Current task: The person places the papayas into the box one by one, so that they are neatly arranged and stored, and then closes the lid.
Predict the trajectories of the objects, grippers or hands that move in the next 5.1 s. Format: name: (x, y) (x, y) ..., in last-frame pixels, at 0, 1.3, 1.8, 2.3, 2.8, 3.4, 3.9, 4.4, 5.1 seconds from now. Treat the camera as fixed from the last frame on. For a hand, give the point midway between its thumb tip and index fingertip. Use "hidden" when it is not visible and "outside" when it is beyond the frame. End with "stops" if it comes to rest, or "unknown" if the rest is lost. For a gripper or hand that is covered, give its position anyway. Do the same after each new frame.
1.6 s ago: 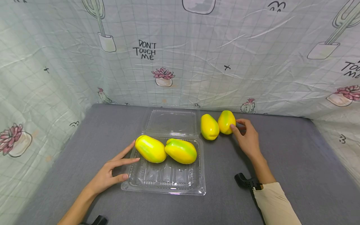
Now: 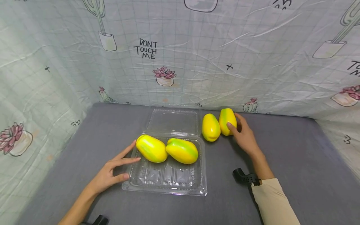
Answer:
yellow-green papaya: (228, 121) (231, 115) (224, 113) (209, 116) (194, 123) (169, 140) (149, 157) (142, 165) (141, 170)
right hand: (232, 118) (235, 113) (229, 111) (216, 115) (198, 124) (172, 141) (150, 160) (142, 168) (141, 172)

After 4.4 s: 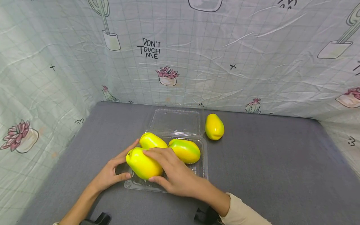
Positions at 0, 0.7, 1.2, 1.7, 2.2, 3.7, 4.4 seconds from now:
right hand: (145, 167) (143, 171) (144, 172) (144, 172) (144, 172) (145, 171) (157, 158)

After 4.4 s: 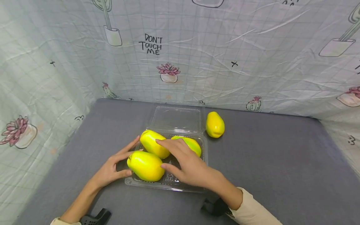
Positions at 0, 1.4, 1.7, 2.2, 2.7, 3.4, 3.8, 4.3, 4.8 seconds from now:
right hand: (158, 155) (209, 115) (215, 113) (218, 115) (217, 117) (214, 119) stops

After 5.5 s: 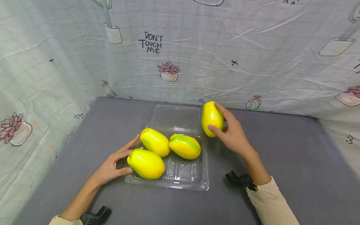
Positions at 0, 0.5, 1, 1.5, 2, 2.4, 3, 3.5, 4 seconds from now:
yellow-green papaya: (212, 119) (197, 133) (182, 158) (180, 164) (180, 165) (179, 165) stops
right hand: (211, 116) (197, 132) (180, 159) (177, 166) (177, 167) (176, 168) stops

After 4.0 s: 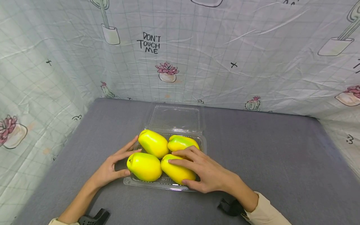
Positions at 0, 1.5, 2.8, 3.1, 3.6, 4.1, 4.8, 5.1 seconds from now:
left hand: (134, 163) (134, 162) (134, 162) (134, 162) (133, 161) (123, 141) (137, 116) (140, 114)
right hand: (175, 173) (175, 174) (185, 146) (193, 132) (202, 122) (208, 120) stops

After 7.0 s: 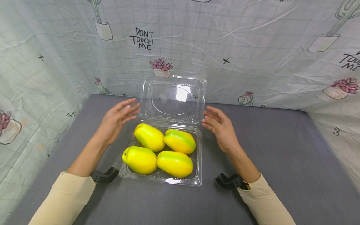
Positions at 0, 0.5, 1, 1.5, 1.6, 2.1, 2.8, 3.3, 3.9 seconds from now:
clear plastic clamshell box lid: (172, 99) (172, 99) (172, 98) (171, 97) (171, 97) (169, 99) (168, 102) (166, 106) (163, 113)
left hand: (130, 103) (132, 104) (130, 104) (127, 105) (126, 106) (122, 108) (122, 112) (123, 116) (122, 125)
right hand: (206, 112) (207, 113) (207, 114) (207, 115) (207, 116) (205, 117) (202, 120) (202, 126) (203, 134)

